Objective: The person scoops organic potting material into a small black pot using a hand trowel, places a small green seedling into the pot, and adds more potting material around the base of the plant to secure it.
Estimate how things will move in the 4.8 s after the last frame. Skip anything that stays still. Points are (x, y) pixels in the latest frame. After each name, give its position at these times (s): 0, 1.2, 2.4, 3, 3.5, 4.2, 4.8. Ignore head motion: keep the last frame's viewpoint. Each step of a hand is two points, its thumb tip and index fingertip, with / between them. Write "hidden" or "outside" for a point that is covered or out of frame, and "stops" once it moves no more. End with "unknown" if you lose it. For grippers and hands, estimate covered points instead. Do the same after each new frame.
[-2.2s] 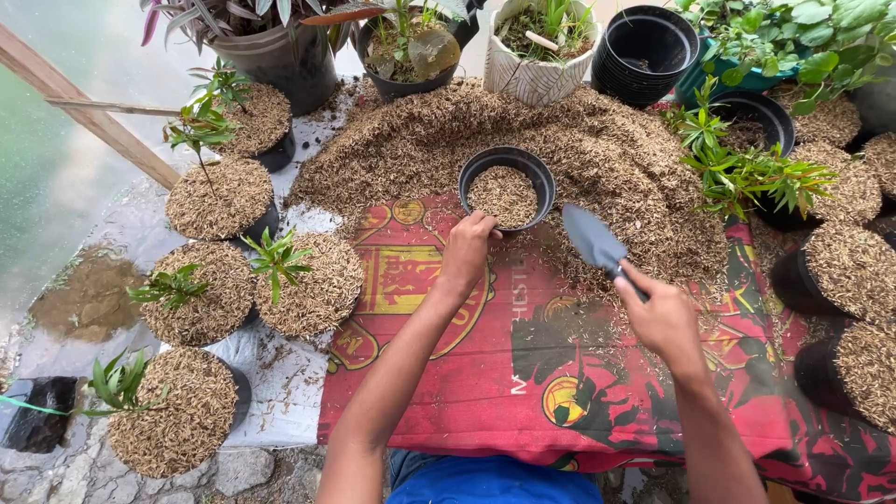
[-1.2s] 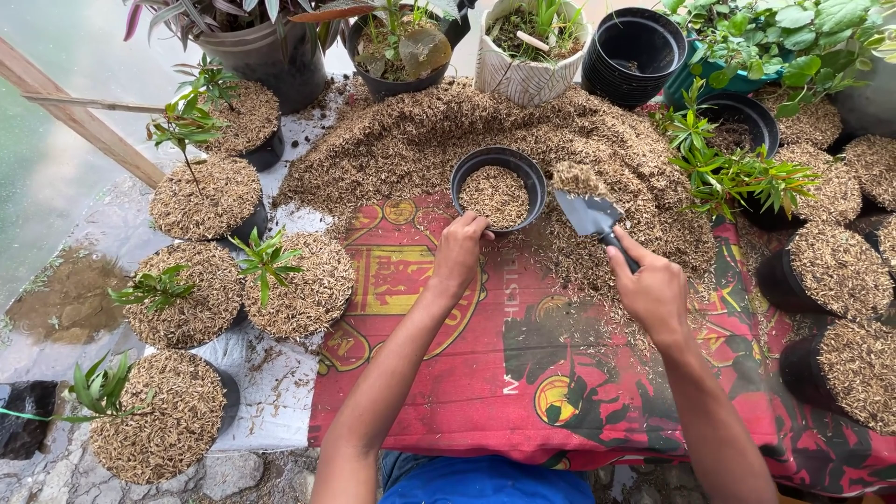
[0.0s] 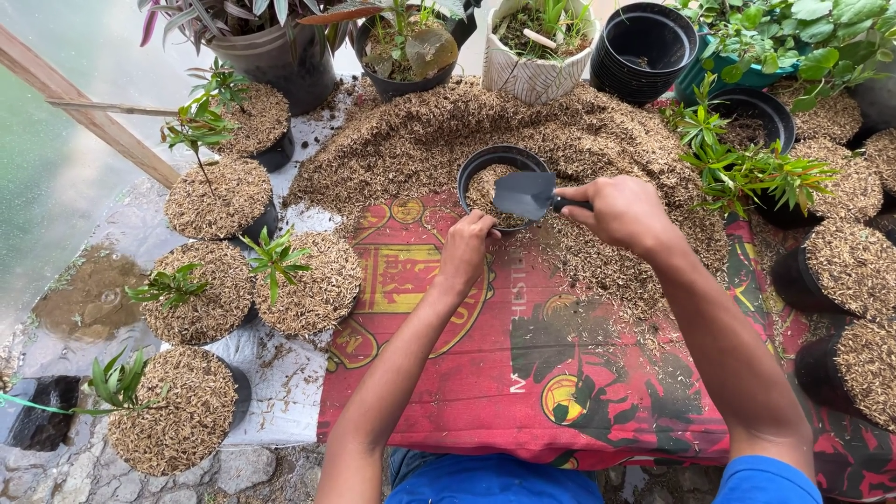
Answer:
dark gray hand trowel: (535, 196) (550, 204) (608, 240) (575, 234) (575, 203) (558, 190) (552, 205)
right hand: (568, 212)/(559, 195) (570, 217)/(569, 206) (632, 279)/(630, 259) (586, 264)/(589, 248) (595, 233)/(596, 212) (578, 202)/(581, 191) (571, 215)/(581, 209)

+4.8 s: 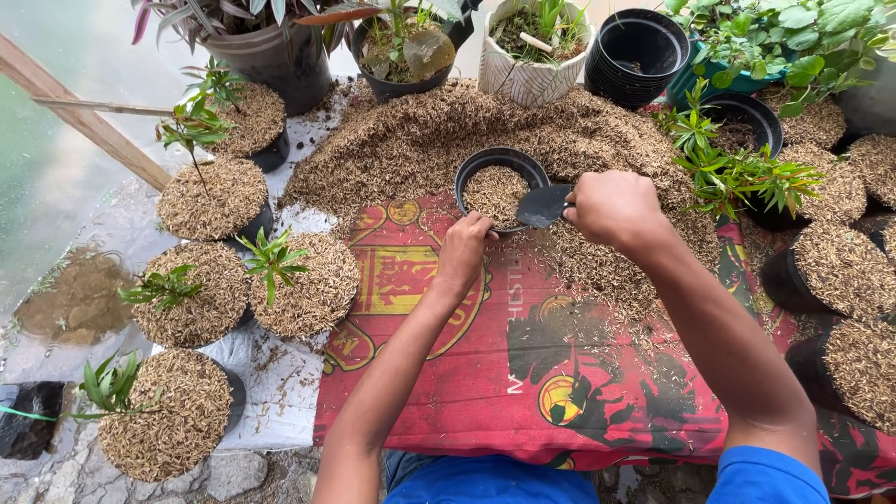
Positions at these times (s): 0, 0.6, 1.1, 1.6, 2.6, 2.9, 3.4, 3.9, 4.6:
dark gray hand trowel: (547, 206) (551, 197) (593, 208) (572, 244) (571, 192) (554, 198) (545, 186) (554, 197) (543, 195)
right hand: (565, 216)/(575, 210) (577, 201)/(581, 207) (614, 239)/(618, 221) (584, 275)/(583, 258) (598, 228)/(593, 206) (582, 213)/(578, 200) (570, 200)/(574, 203) (576, 200)/(589, 197) (565, 210)/(567, 200)

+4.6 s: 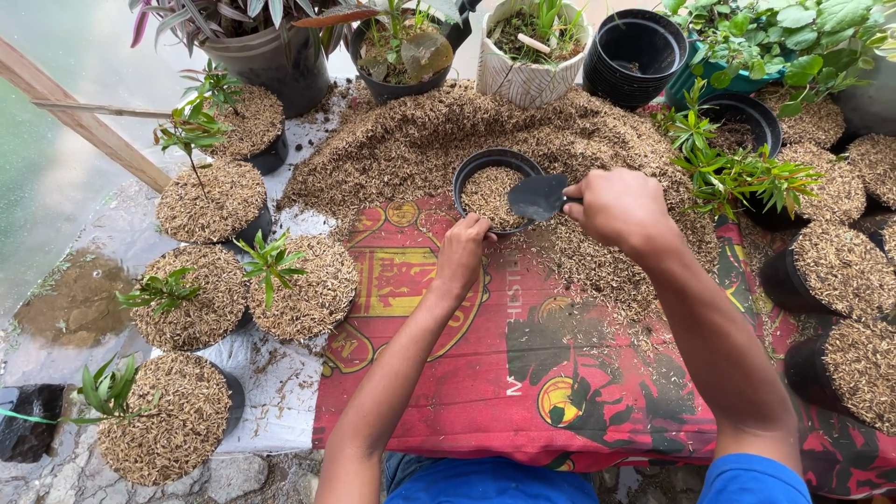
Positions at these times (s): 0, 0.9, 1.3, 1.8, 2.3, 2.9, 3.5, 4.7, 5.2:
dark gray hand trowel: (543, 197) (560, 241) (560, 230) (588, 202) (531, 190) (526, 215) (520, 195) (563, 226) (572, 197)
right hand: (565, 212)/(567, 202) (572, 275)/(572, 261) (565, 257)/(569, 243) (608, 239)/(610, 219) (555, 223)/(551, 204) (561, 230)/(554, 215) (548, 222)/(543, 207) (570, 251)/(573, 235) (585, 229)/(587, 209)

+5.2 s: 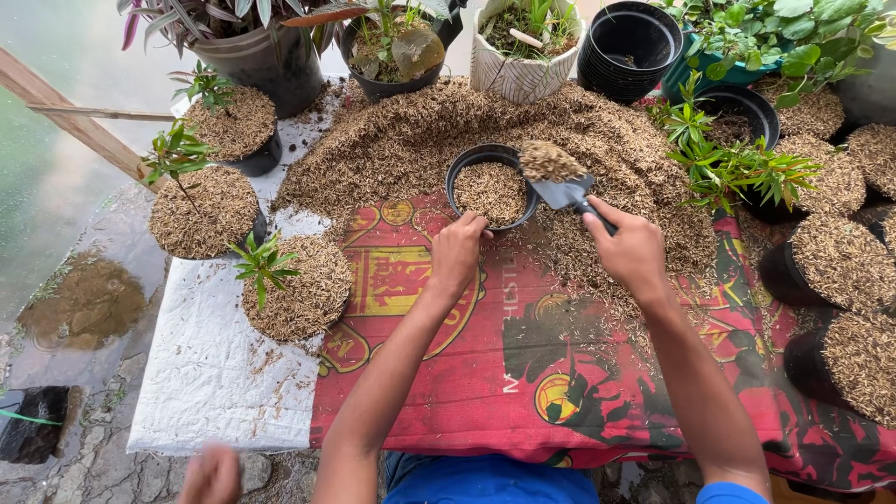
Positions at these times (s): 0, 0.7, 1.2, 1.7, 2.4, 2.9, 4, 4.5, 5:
dark gray hand trowel: (568, 193) (525, 193) (538, 201) (539, 212) (550, 199) (538, 211) (530, 186) (565, 206) (573, 229)
left hand: (493, 234)/(485, 234) (491, 233)/(486, 233) (493, 234)/(485, 233) (494, 236)/(485, 234) (493, 238)/(486, 234) (493, 235)/(487, 229) (476, 206)/(469, 208) (473, 207)/(472, 195) (473, 206)/(473, 193)
right hand: (582, 225)/(584, 205) (551, 228)/(543, 212) (568, 212)/(564, 200) (572, 222)/(568, 211) (572, 211)/(570, 201) (560, 219)/(557, 211) (555, 205)/(551, 193) (601, 225)/(593, 212) (594, 259)/(590, 247)

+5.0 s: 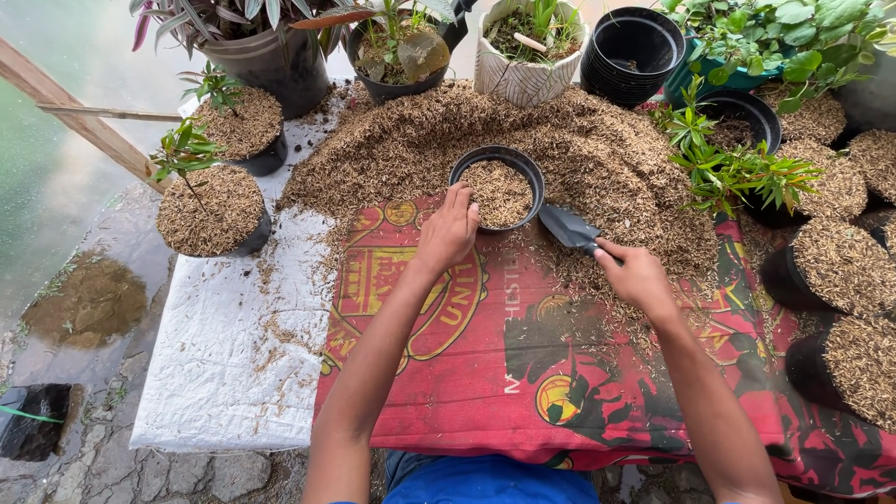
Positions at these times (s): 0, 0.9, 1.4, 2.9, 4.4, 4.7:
dark gray hand trowel: (575, 232) (600, 203) (559, 179) (525, 192) (573, 263) (573, 263)
left hand: (476, 208)/(476, 195) (476, 211)/(477, 193) (476, 211)/(477, 189) (483, 213)/(488, 205) (484, 202)/(495, 175) (476, 216)/(483, 201)
right hand: (596, 262)/(593, 250) (619, 235)/(620, 214) (586, 216)/(584, 194) (561, 215)/(554, 197) (507, 209)/(497, 204) (501, 218)/(504, 215)

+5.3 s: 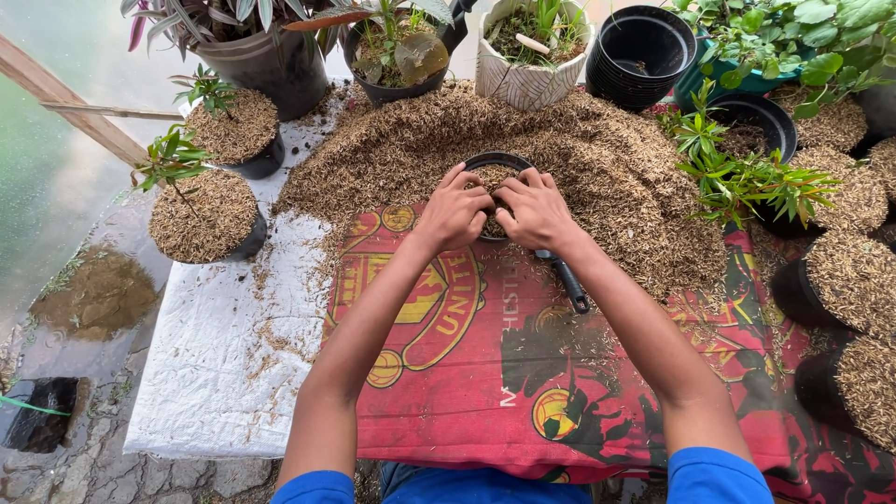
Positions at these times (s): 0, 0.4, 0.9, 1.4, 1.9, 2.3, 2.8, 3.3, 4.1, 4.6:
small green seedling: hidden hidden hidden hidden hidden hidden (789, 183) (777, 185) (756, 180) (798, 117)
left hand: (483, 211)/(488, 211) (482, 211)/(486, 200) (480, 208)/(490, 201) (485, 211)/(485, 203) (486, 214)/(489, 208) (490, 217)/(491, 210) (502, 220)/(490, 214) (508, 212)/(493, 215) stops
right hand: (500, 212)/(502, 201) (504, 214)/(502, 210) (507, 213)/(503, 206) (508, 215)/(505, 214) (505, 212)/(505, 207) (502, 210)/(504, 210) (520, 205)/(514, 201) (760, 157)/(752, 156) (758, 169)/(755, 160) (804, 136)/(820, 108)

